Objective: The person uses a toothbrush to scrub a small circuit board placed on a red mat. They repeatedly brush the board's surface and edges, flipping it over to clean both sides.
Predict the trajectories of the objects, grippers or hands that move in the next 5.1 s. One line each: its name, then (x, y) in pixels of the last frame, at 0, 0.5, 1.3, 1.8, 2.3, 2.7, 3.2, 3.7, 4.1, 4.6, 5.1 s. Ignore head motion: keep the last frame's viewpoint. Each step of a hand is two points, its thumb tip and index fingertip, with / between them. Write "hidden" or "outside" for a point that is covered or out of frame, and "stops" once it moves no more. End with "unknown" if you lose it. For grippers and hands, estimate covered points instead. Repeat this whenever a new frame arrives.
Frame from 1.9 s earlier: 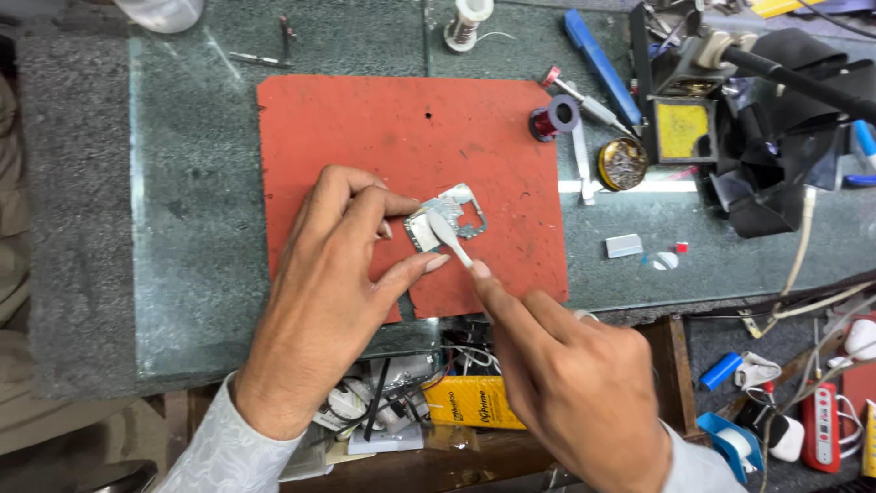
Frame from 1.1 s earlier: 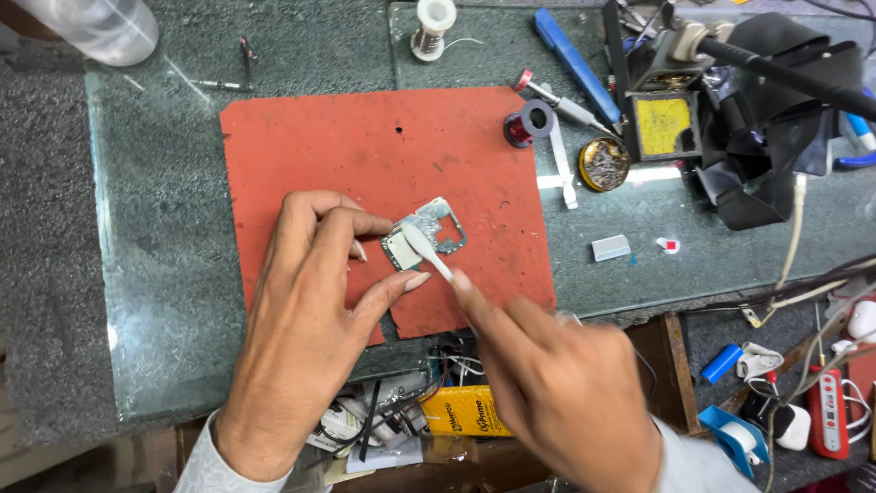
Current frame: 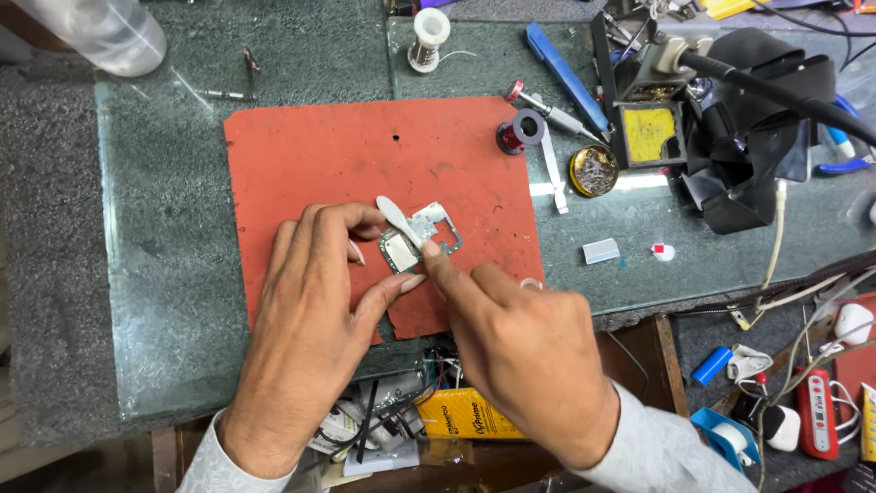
white and yellow toothbrush: (423, 245) (439, 279) (533, 211) (503, 231) (499, 242) (502, 238) (502, 234) (498, 253) (484, 266) (469, 268) (475, 251)
small green circuit board: (418, 237) (418, 239) (425, 256) (433, 258) (437, 256) (437, 256) (437, 258) (433, 260) (430, 265) (431, 257) (435, 259)
left hand: (414, 282)/(376, 217) (412, 282)/(376, 220) (402, 269)/(396, 191) (429, 300)/(423, 219) (434, 304)/(433, 224) (433, 305)/(434, 226) (433, 305)/(435, 225) (431, 310)/(433, 229) stops
right hand: (466, 315)/(440, 258) (469, 330)/(437, 263) (554, 230)/(548, 199) (535, 242)/(521, 224) (524, 259)/(516, 239) (526, 246)/(521, 237) (522, 245)/(521, 231) (521, 255)/(514, 243) (514, 271)/(503, 260) (497, 266)/(491, 266) (508, 250)/(501, 249)

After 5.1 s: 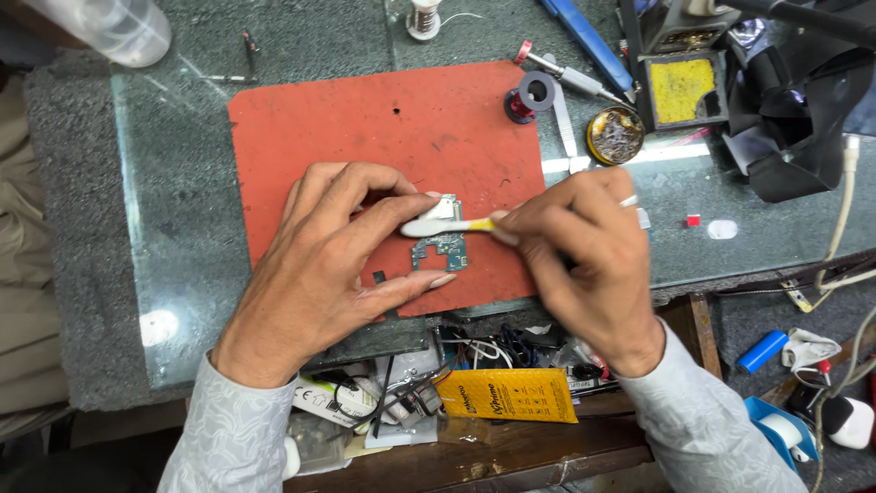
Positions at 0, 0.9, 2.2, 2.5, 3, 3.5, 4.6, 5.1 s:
white and yellow toothbrush: (483, 225) (486, 222) (472, 231) (496, 220) (525, 208) (523, 214) (516, 228) (525, 227)
right hand: (520, 222)/(510, 221) (534, 221)/(516, 220) (507, 228)/(498, 221) (538, 221)/(529, 215) (557, 209)/(547, 205) (552, 213)/(544, 205) (556, 233)/(539, 227) (556, 228)/(546, 228)

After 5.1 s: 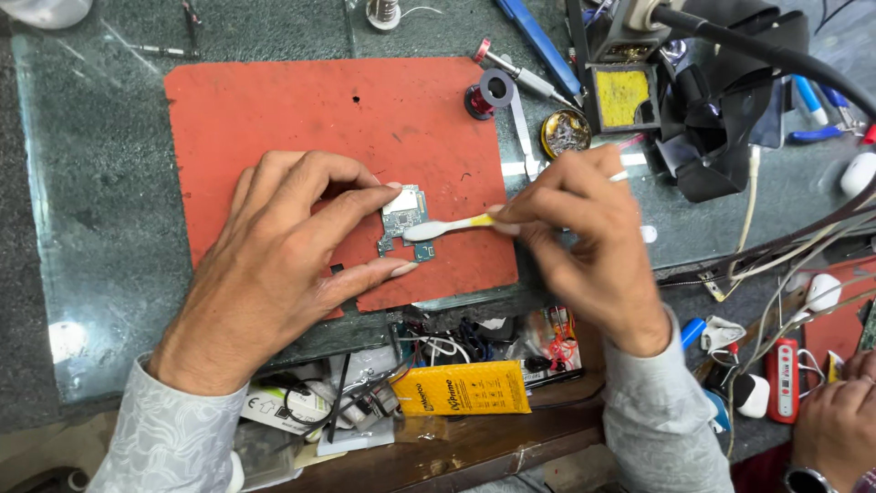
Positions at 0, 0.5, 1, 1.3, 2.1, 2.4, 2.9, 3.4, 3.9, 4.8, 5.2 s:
white and yellow toothbrush: (483, 219) (453, 223) (482, 207) (463, 218) (484, 212) (489, 205) (514, 189) (549, 166) (463, 215) (454, 226) (422, 232)
small green circuit board: (405, 223) (412, 217) (392, 223) (396, 222) (404, 220) (416, 207) (414, 228) (404, 219) (394, 209) stops
left hand: (400, 275)/(390, 194) (408, 273)/(396, 193) (386, 272)/(373, 192) (395, 269)/(380, 194) (392, 276)/(379, 197) (383, 281)/(396, 177) (401, 282)/(391, 184) (395, 264)/(367, 204) (384, 254)/(358, 188) (366, 251)/(365, 184) (360, 256)/(368, 186)
right hand: (512, 220)/(503, 220) (502, 229)/(485, 223) (507, 212)/(492, 214) (495, 214)/(476, 217) (511, 211)/(488, 206) (507, 208)/(500, 193) (532, 181)/(527, 179) (550, 184)/(554, 150) (465, 231)/(437, 175) (461, 238)/(408, 215) (451, 226)/(392, 203)

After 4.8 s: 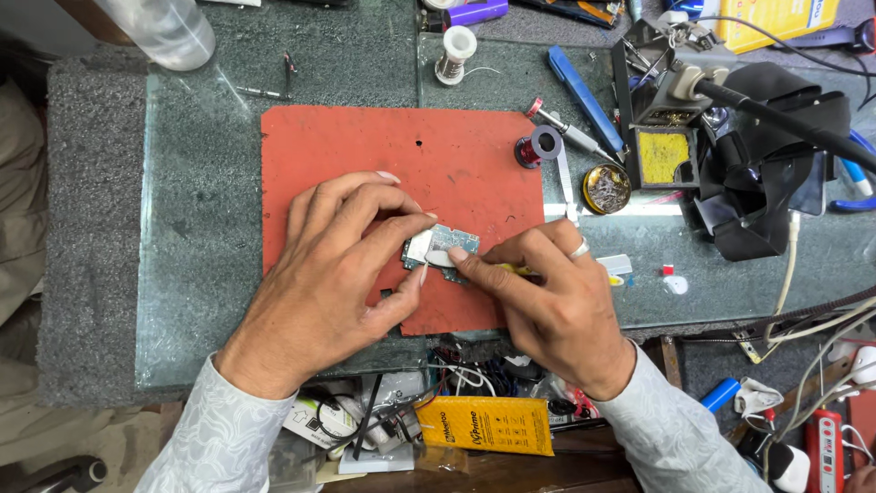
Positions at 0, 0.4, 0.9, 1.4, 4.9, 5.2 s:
white and yellow toothbrush: (498, 267) (470, 269) (469, 270) (476, 264) (492, 270) (468, 265)
left hand: (418, 280)/(427, 222) (413, 284)/(430, 224) (413, 281)/(431, 220) (220, 147)/(223, 137) (424, 280)/(426, 248) (413, 269)/(412, 248)
right hand: (502, 279)/(460, 253) (496, 267)/(449, 240) (491, 259)/(452, 239) (498, 281)/(456, 255) (428, 34)/(444, 14) (481, 296)/(474, 256)

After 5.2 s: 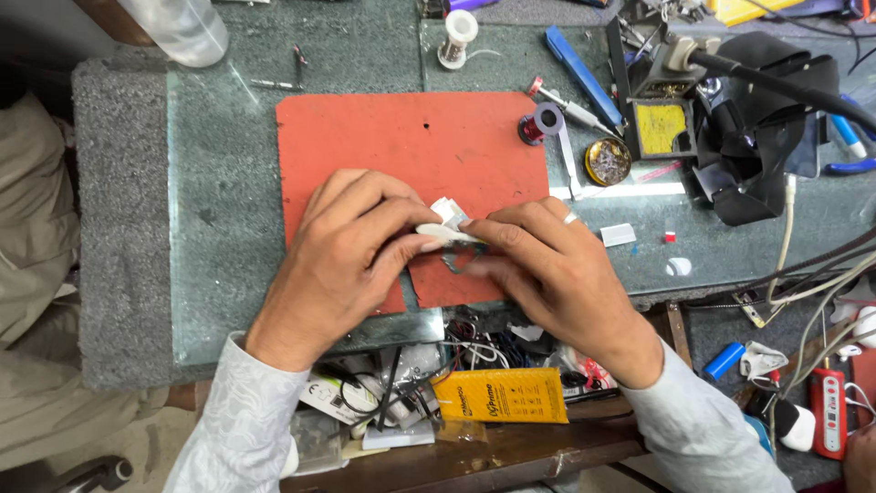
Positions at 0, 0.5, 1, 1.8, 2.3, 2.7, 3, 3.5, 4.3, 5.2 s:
white and yellow toothbrush: (479, 241) (504, 239) (508, 236) (505, 259) (499, 242) (488, 260) (502, 246) (480, 261) (478, 275) (469, 259)
small green circuit board: (454, 231) (457, 242) (450, 246) (454, 243) (448, 250) (446, 249) (447, 253) (446, 249) (444, 251) (444, 259)
left hand: (428, 246)/(427, 225) (425, 267)/(448, 209) (441, 272)/(430, 220) (439, 271)/(439, 216) (436, 276)/(438, 222) (430, 273)/(436, 220) (421, 267)/(438, 222) (415, 266)/(437, 221) (411, 262)/(438, 226) (410, 258)/(444, 230)
right hand: (493, 271)/(485, 232) (540, 251)/(499, 218) (529, 256)/(498, 220) (511, 281)/(472, 255) (533, 259)/(493, 239) (524, 265)/(479, 252) (526, 263)/(484, 250) (514, 273)/(476, 260) (516, 288)/(473, 279) (523, 276)/(471, 260)

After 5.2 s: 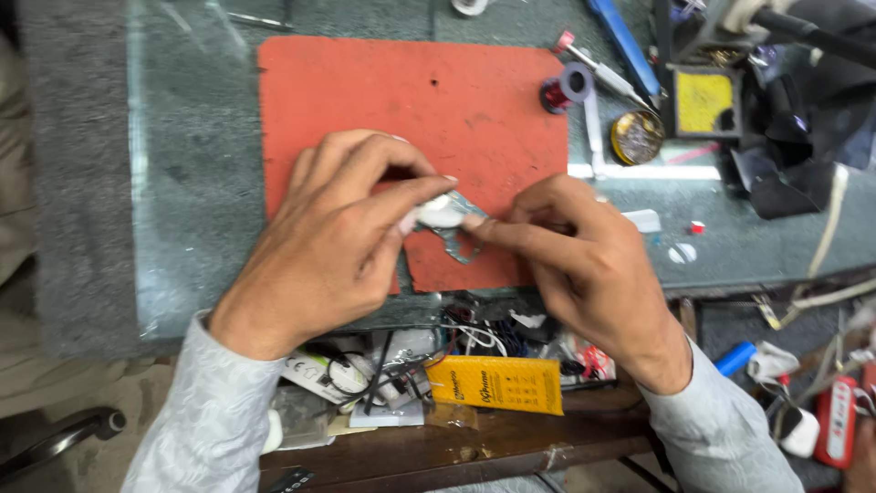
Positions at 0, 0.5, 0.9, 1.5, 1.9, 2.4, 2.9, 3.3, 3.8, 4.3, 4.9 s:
white and yellow toothbrush: (479, 225) (483, 216) (476, 210) (503, 215) (484, 205) (470, 222) (505, 236) (493, 219) (496, 231) (532, 176) (471, 212)
small green circuit board: (449, 222) (437, 227) (437, 226) (448, 219) (448, 220) (447, 216) (447, 217) (443, 215) (446, 213) (446, 192) (445, 195)
left hand: (411, 221)/(453, 189) (398, 225)/(432, 192) (388, 229)/(429, 186) (400, 222)/(428, 180) (398, 220)/(428, 178) (403, 238)/(438, 145) (441, 243)/(436, 132) (438, 237)/(431, 129) (429, 239)/(435, 137) (453, 260)/(437, 141) (448, 254)/(408, 179)
right hand: (539, 247)/(482, 226) (525, 237)/(483, 211) (524, 236)/(479, 209) (540, 237)/(490, 206) (518, 234)/(475, 207) (514, 245)/(460, 217) (542, 268)/(500, 233) (534, 259)/(486, 215) (538, 268)/(487, 223) (587, 246)/(534, 166) (497, 277)/(472, 199)

